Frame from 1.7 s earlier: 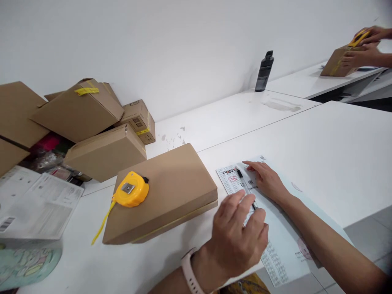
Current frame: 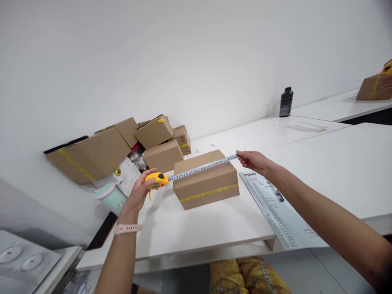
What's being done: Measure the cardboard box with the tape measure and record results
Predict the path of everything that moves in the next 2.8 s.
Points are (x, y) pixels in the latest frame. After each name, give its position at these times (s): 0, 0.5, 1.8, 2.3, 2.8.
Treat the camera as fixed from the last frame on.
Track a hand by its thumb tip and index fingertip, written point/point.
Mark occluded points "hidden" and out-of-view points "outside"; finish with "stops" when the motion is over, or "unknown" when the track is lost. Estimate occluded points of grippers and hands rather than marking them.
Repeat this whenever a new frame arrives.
yellow tape measure: (157, 180) (164, 175) (219, 216) (193, 219) (172, 221)
left hand: (158, 177)/(157, 171) (162, 168)/(165, 168) (219, 214)/(221, 201) unknown
right hand: (234, 151)/(241, 156) (221, 155)/(222, 161) (198, 153)/(206, 155) (198, 154)/(207, 155) (237, 158)/(232, 160)

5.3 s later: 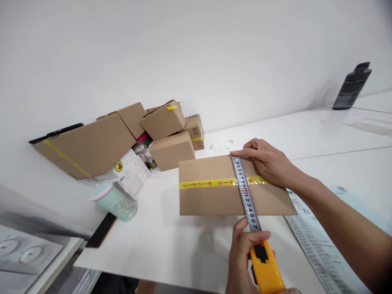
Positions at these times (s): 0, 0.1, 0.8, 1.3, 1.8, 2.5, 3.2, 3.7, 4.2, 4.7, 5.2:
cardboard box with yellow tape stripe: (232, 186) (232, 187) (228, 175) (220, 169) stops
yellow tape measure: (266, 266) (266, 267) hidden hidden outside (267, 260) (249, 228) stops
pen with black cap: hidden hidden hidden hidden (333, 218) (380, 215) (345, 191) (356, 204) (350, 204) (349, 204) (347, 202)
right hand: (250, 155)/(231, 155) (250, 155)/(231, 155) (245, 148)/(234, 148) (283, 194)/(270, 192) (305, 252)/(287, 241) (340, 192)/(324, 188) (304, 195)/(307, 204) (305, 200)/(318, 211) stops

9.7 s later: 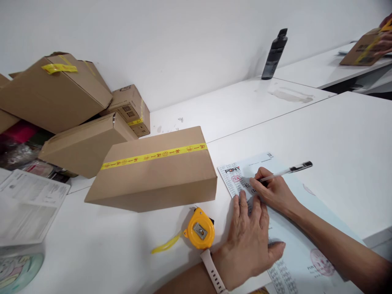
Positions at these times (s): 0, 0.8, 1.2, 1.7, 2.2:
yellow tape measure: (200, 229) (200, 229) (200, 229) (203, 231) outside
pen with black cap: (281, 173) (281, 173) (262, 192) (256, 197) (256, 197)
left hand: (288, 242)/(264, 201) (287, 241)/(263, 201) (283, 244)/(266, 212) (209, 241)/(200, 212) outside/(226, 290)
right hand: (248, 179)/(258, 185) (250, 177)/(258, 184) (261, 175)/(244, 168) (266, 170)/(254, 165) outside/(236, 283)

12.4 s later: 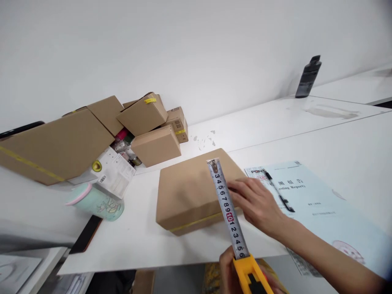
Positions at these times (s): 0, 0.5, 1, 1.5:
yellow tape measure: hidden hidden (245, 262) (219, 222)
pen with black cap: (278, 191) (278, 191) (278, 191) (302, 171)
right hand: (240, 196)/(214, 187) (310, 209)/(292, 203) (280, 182)/(288, 186) (293, 172)/(285, 167)

